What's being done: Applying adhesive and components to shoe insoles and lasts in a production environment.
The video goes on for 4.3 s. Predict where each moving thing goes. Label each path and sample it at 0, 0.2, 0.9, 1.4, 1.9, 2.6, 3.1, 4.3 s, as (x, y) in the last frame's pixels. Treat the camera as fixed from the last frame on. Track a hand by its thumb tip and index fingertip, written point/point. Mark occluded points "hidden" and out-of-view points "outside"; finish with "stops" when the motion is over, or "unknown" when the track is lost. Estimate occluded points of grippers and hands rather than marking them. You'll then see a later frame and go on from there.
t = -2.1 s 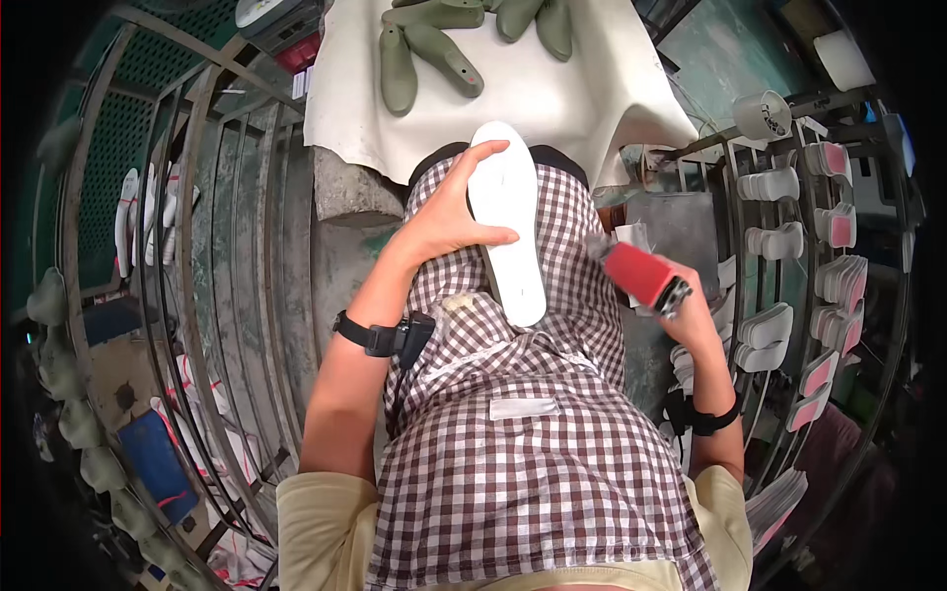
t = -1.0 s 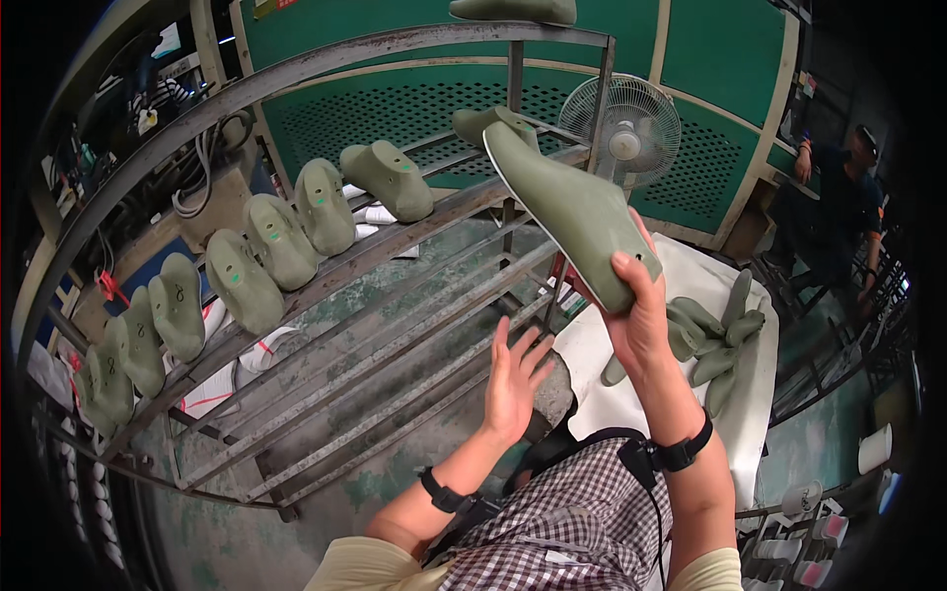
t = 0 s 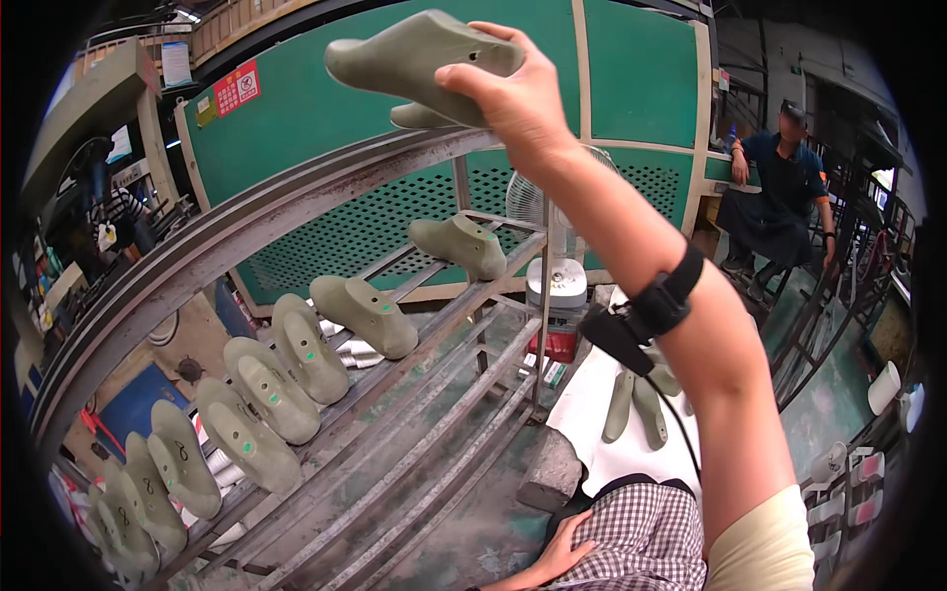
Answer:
green shoe last with white insole: (425, 65) (440, 141) (715, 393) (663, 390) (574, 239) (509, 217) stops
green shoe last marked 8: (425, 115) (425, 115) (431, 111) (601, 388) (509, 353) (426, 283) hidden hidden
left hand: (594, 541)/(589, 510) (554, 501)/(537, 469) (447, 84)/(404, 94) (613, 466)/(538, 370) (537, 401)/(462, 339) (436, 266)/(377, 254) (659, 509)/(663, 483) (659, 497)/(662, 484)
right hand: (443, 70)/(469, 29) (467, 205)/(482, 121) (744, 435)/(740, 403) (703, 407)/(688, 396) (594, 260)/(607, 228) (590, 318)/(596, 291) (683, 449)/(695, 443) (688, 384)/(697, 391)

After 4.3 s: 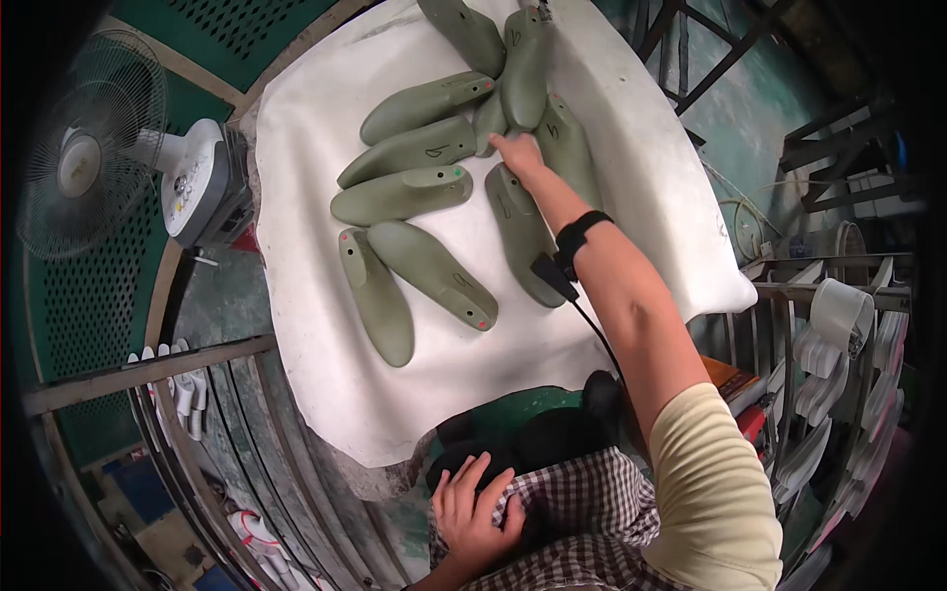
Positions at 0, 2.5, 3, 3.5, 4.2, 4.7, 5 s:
red staple gun: (742, 433) (742, 433) (742, 433) (742, 433) (739, 417) (742, 398) (766, 399)
green shoe last: (491, 121) (569, 555) (545, 590) (540, 579) (546, 576) (552, 582) (552, 584)
left hand: (513, 497)/(509, 473) (565, 539)/(508, 482) (533, 574)/(488, 505) (559, 555)/(562, 526) (559, 556)/(560, 525) (568, 560)/(574, 531) (565, 565)/(576, 533)

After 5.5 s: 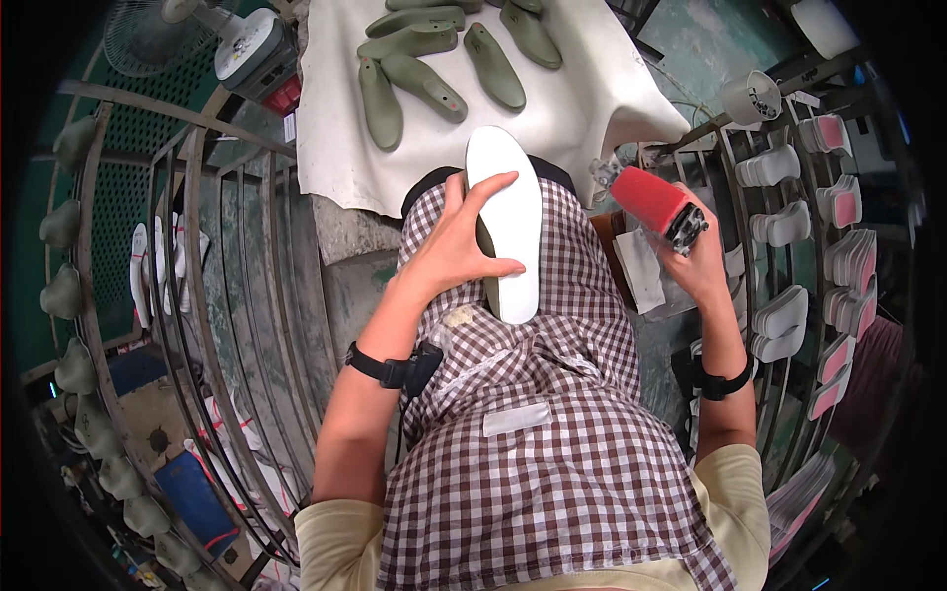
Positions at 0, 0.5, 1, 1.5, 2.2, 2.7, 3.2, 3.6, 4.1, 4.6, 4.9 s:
red staple gun: (653, 202) (577, 192) (601, 211) (585, 307) (705, 231) hidden hidden hidden (710, 239) stops
green shoe last: (493, 236) (497, 238) (492, 228) (496, 238) (410, 218) (85, 324) (51, 360) (56, 359) hidden hidden hidden
white insole: (506, 223) (512, 225) (509, 220) (510, 227) (413, 219) (109, 318) hidden hidden hidden hidden hidden
left hand: (515, 272)/(514, 173) (519, 275)/(521, 173) (516, 271)/(517, 168) (517, 270)/(512, 173) (380, 205)/(350, 167) (96, 362)/(68, 396) (91, 365)/(69, 381) (100, 354)/(68, 388) (452, 236)/(420, 182) (458, 217)/(435, 179) (460, 213)/(440, 179)
right hand: (645, 227)/(654, 202) (582, 215)/(585, 182) (602, 237)/(597, 200) (603, 319)/(582, 283) (711, 242)/(723, 212) (153, 180)/(152, 194) (75, 343)/(54, 340) (76, 346)/(58, 350) (496, 59)/(500, 47) outside (441, 11)/outside

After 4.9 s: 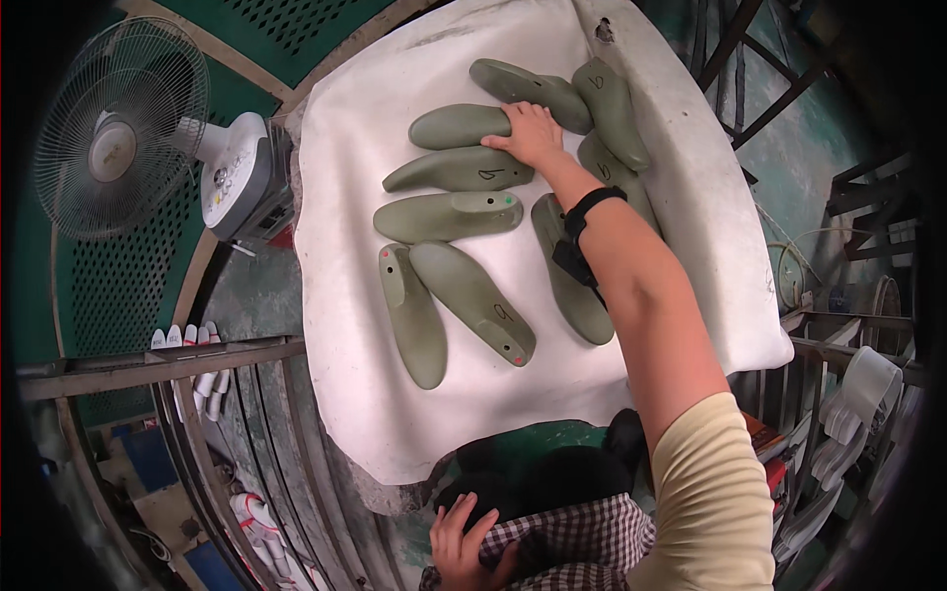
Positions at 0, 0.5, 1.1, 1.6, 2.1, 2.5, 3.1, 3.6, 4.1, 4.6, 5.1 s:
green shoe last with green dot: (447, 216) (447, 216) (431, 233) (439, 250) (462, 249) (480, 534) (536, 556) (557, 585) (538, 590) stops
green shoe last marked 9 with red dot: (468, 126) (487, 160) stops
green shoe last marked 9: (460, 170) (461, 198) stops
right hand: (486, 140)/(499, 102) (525, 250)/(519, 189) (471, 277)/(455, 229) (487, 298)/(479, 257) (514, 271)/(498, 267) outside/(595, 568) unknown

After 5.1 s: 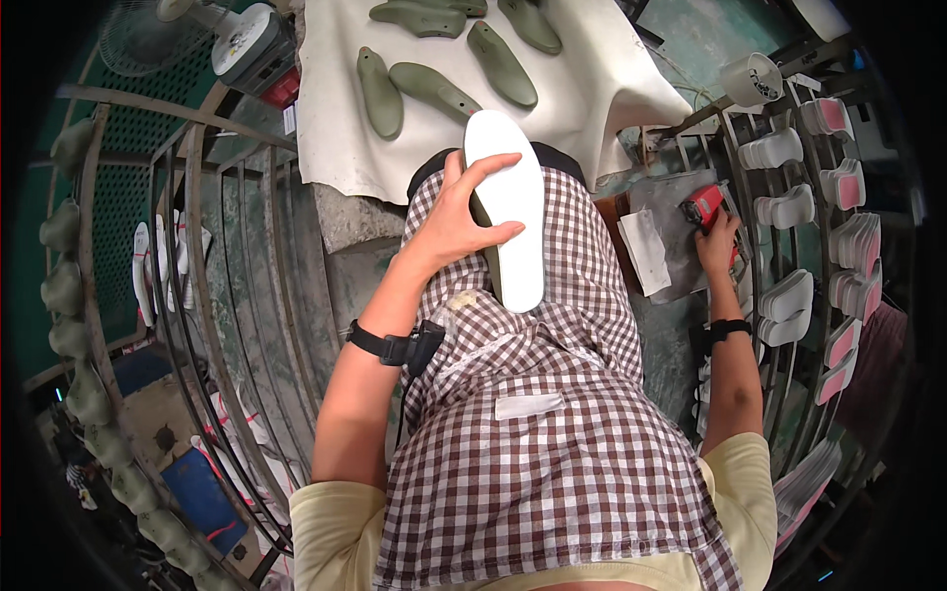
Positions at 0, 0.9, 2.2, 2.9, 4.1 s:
red staple gun: (706, 210) (580, 213) (716, 229) stops
green shoe last with green dot: (494, 225) (496, 234) (219, 175) (61, 203) hidden
white insole: (507, 208) (508, 219) (217, 202) hidden hidden
left hand: (515, 230)/(515, 157) (519, 241)/(510, 153) (160, 245)/(141, 226) (408, 236)/(362, 205) (454, 207)/(440, 173)
right hand: (698, 230)/(716, 200) (583, 236)/(581, 202) (321, 101)/(291, 145) (70, 210)/(61, 174) outside

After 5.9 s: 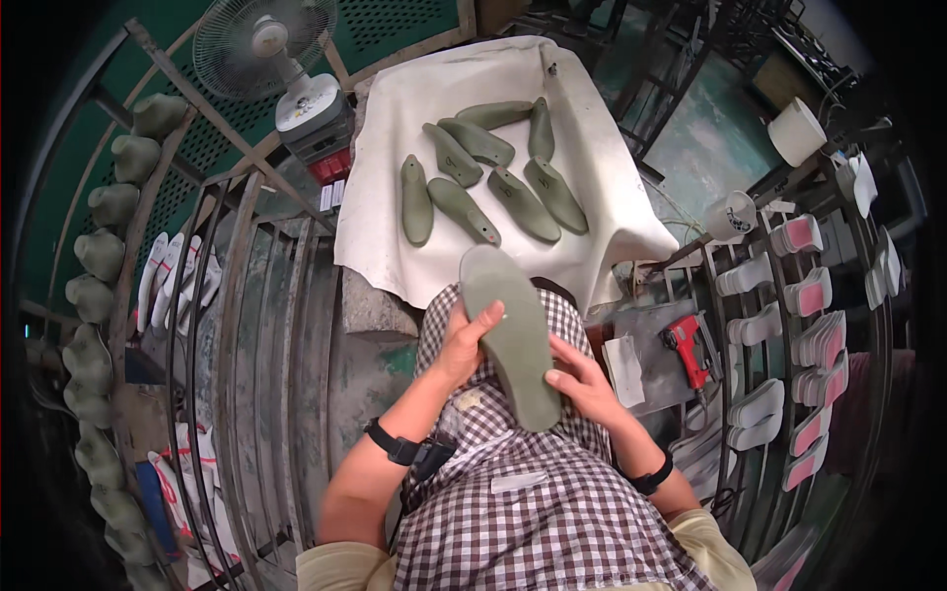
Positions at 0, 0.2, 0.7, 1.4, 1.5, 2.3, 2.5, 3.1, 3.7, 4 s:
green shoe last: (511, 337) (473, 356) (455, 332) (443, 329) (449, 336) (460, 346) (462, 347) (468, 343) (487, 350) (496, 350)
white and pink insole: (808, 290) (808, 290) (808, 290) (808, 290) (808, 290) (803, 277) (798, 282) (800, 280) (804, 296) (823, 274)
left hand: (488, 303)/(488, 280) (482, 315)/(465, 275) (458, 280)/(459, 254) (438, 274)/(445, 254) (442, 277)/(447, 256) (456, 288)/(453, 260) (458, 289)/(454, 260) (461, 292)/(455, 261) (483, 300)/(467, 261) (461, 300)/(452, 261)
right hand: (554, 369)/(546, 328) (632, 321)/(635, 282) (826, 398)/(840, 383) (791, 298)/(804, 281) (871, 296)/(883, 283) (794, 272)/(803, 269) (798, 276)/(803, 271) (803, 265)/(802, 266) (818, 274)/(817, 274) (803, 284)/(818, 271)

